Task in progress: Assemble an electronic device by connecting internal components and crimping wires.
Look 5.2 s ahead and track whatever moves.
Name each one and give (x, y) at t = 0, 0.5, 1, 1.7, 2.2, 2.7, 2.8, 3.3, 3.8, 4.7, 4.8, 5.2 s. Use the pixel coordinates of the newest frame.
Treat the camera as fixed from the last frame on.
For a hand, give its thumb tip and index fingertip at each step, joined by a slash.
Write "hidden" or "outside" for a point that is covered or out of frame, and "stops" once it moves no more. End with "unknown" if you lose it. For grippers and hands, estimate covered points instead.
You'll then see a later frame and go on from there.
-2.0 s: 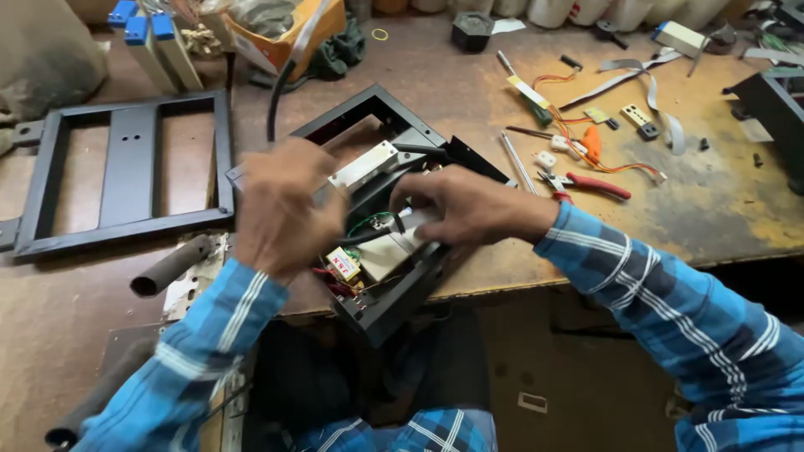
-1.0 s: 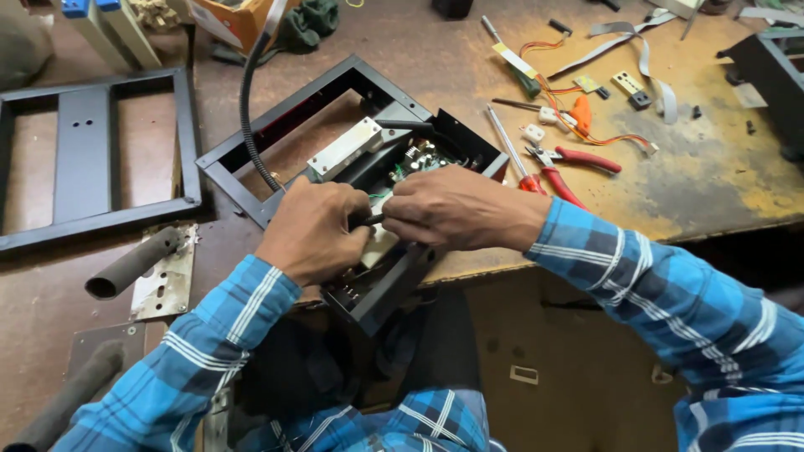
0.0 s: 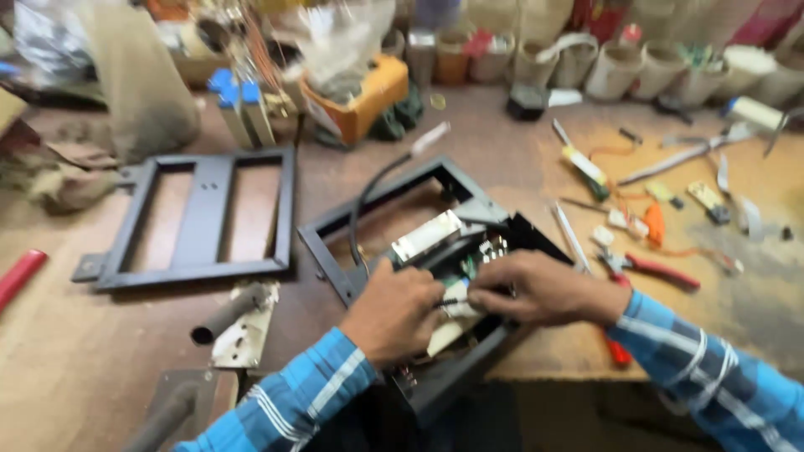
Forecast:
ribbon cable in black corrugated sleeve: (356, 239) (361, 187) (352, 221) (368, 235) (373, 237) (379, 236) (376, 237) (373, 231) (376, 232) (363, 229) (363, 226) (375, 233)
left hand: (446, 319)/(434, 309) (362, 200)/(354, 206) (355, 234)/(345, 225) (453, 300)/(445, 280) (496, 290)/(491, 290) (495, 281)/(493, 279) (493, 277)/(489, 277) (489, 270)/(482, 278) (476, 286)/(479, 283) (475, 281)/(477, 279) (475, 281)/(478, 277) (478, 305)/(472, 288)
right hand: (477, 301)/(477, 297) (420, 308)/(426, 277) (395, 328)/(416, 320) (510, 330)/(477, 290) (523, 273)/(512, 271) (530, 276)/(516, 254) (521, 279)/(509, 265) (502, 266)/(502, 258) (498, 262)/(502, 257) (495, 268)/(491, 258) (495, 271)/(488, 258) (502, 297)/(483, 277)

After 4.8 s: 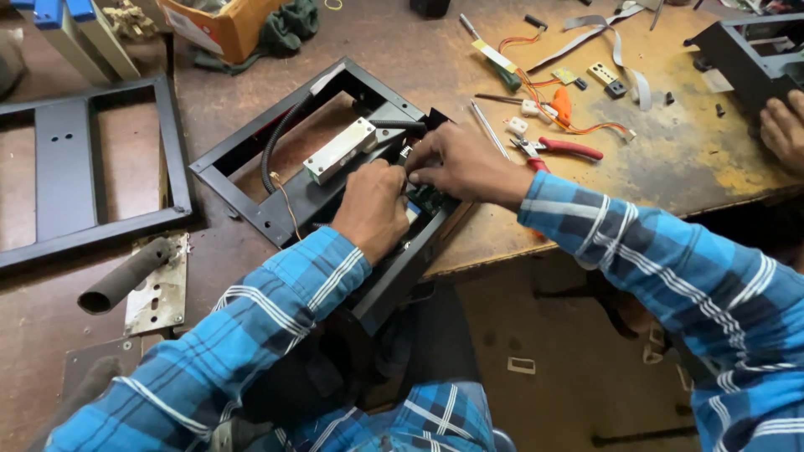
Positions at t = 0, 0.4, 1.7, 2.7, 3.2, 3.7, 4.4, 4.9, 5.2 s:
ribbon cable in black corrugated sleeve: (266, 158) (279, 162) (271, 147) (254, 161) (249, 160) (246, 174) (259, 168) (272, 171) (272, 166)
left hand: (401, 197)/(402, 193) (405, 219)/(397, 203) (276, 167)/(259, 165) (261, 173)/(248, 179) (266, 197)/(247, 191) (263, 197)/(240, 190) (423, 212)/(413, 201) (414, 223)/(411, 209) (411, 213)/(408, 206)
right hand: (419, 183)/(410, 171) (428, 206)/(406, 190) (415, 225)/(409, 214) (404, 231)/(401, 215) (332, 255)/(344, 243) (346, 256)/(361, 252) (450, 187)/(438, 184) (436, 180)/(423, 177) (431, 174)/(412, 173)

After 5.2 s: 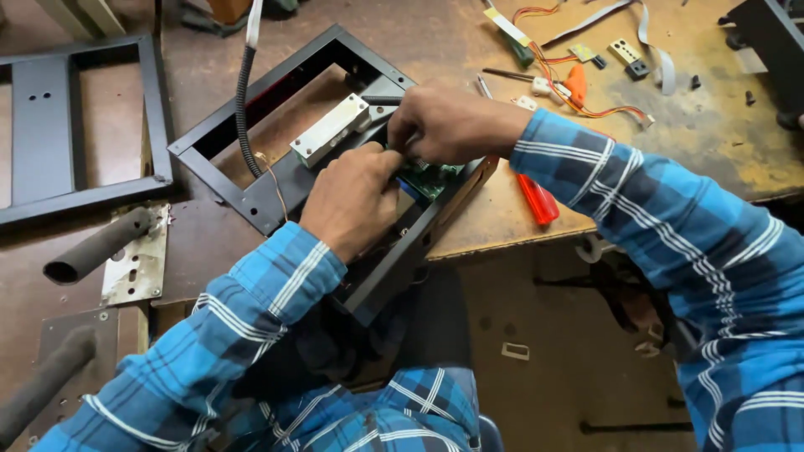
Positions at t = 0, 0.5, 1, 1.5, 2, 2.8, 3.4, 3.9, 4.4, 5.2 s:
ribbon cable in black corrugated sleeve: (242, 132) (247, 135) (246, 130) (239, 131) (229, 127) (244, 141) (251, 146) (254, 147) (242, 145) (240, 141)
left hand: (392, 189)/(389, 181) (398, 179)/(404, 159) (402, 185)/(405, 170) (398, 195)/(393, 189) (379, 213)/(386, 189) (386, 228)/(376, 183) (389, 231)/(376, 187) (387, 229)/(375, 188) (382, 219)/(378, 185) (388, 195)/(390, 183)
right hand: (415, 148)/(396, 147) (423, 149)/(405, 146) (422, 157)/(406, 157) (412, 174)/(408, 164) (409, 160)/(399, 147) (408, 149)/(403, 140) (408, 155)/(408, 145) (409, 155)/(410, 143) (409, 155)/(412, 147) (408, 174)/(400, 156)

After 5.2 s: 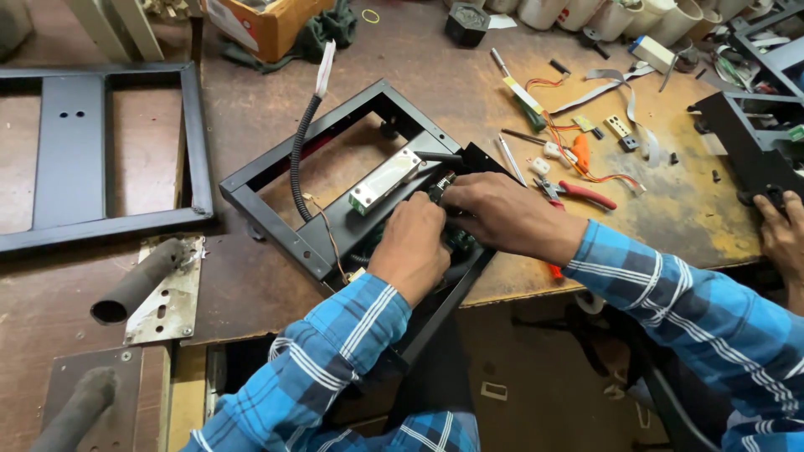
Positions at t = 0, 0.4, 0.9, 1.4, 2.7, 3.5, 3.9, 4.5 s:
ribbon cable in black corrugated sleeve: (295, 178) (300, 176) (297, 177) (293, 178) (298, 176) (294, 181) (295, 181) (312, 185)
left hand: (431, 242)/(434, 231) (443, 241)/(444, 225) (438, 232)/(443, 220) (438, 235)/(438, 226) (446, 217)/(433, 217) (445, 282)/(436, 256) (453, 269)/(433, 247) (490, 283)/(442, 258)
right hand: (456, 226)/(450, 209) (460, 214)/(448, 205) (463, 219)/(449, 206) (462, 222)/(447, 209) (455, 213)/(453, 203) (448, 214)/(452, 204) stops

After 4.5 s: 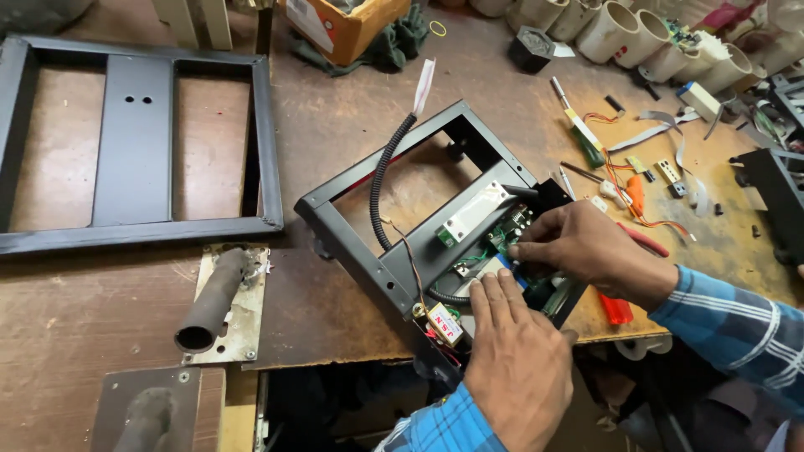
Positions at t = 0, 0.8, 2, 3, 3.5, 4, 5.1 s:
left hand: (572, 341)/(517, 303) (579, 330)/(528, 301) (572, 329)/(523, 306) (576, 335)/(522, 308) (580, 327)/(522, 293) (512, 287)/(502, 274) (508, 301)/(509, 276)
right hand: (512, 252)/(525, 255) (523, 241)/(523, 243) (519, 239)/(523, 246) (518, 243)/(526, 247) (517, 247)/(529, 250) (532, 254)/(536, 257) (515, 252)/(538, 252)

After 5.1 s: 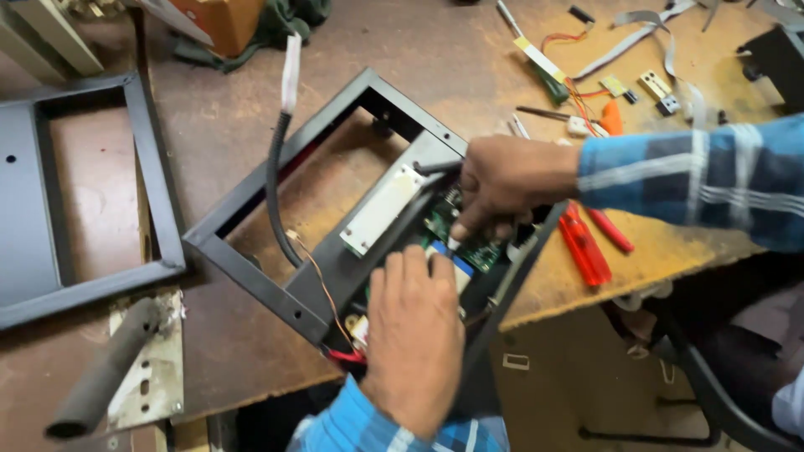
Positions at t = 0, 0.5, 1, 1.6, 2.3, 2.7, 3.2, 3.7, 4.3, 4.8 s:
black metal scale chassis with electronics: (374, 236) (374, 236) (374, 236) (411, 236) (397, 202) stops
ribbon cable in black corrugated sleeve: (273, 211) (278, 203) (267, 225) (259, 197) (255, 214) (331, 343) (396, 307) (395, 305) (395, 310) (384, 317)
left hand: (447, 304)/(442, 275) (439, 278)/(434, 267) (450, 349)/(446, 316) (244, 218)/(218, 215) (271, 202)/(251, 180) (366, 339)/(312, 283) (409, 333)/(395, 301) (392, 316)/(403, 315) (380, 322)/(405, 308) (314, 329)/(347, 292)
right hand: (455, 239)/(483, 232) (457, 233)/(472, 224) (468, 261)/(482, 234) (588, 280)/(620, 234) (507, 261)/(510, 226) (503, 149)/(480, 125) (451, 163)/(457, 143) (420, 174)/(427, 168) (423, 183)/(404, 171) (463, 207)/(425, 188)

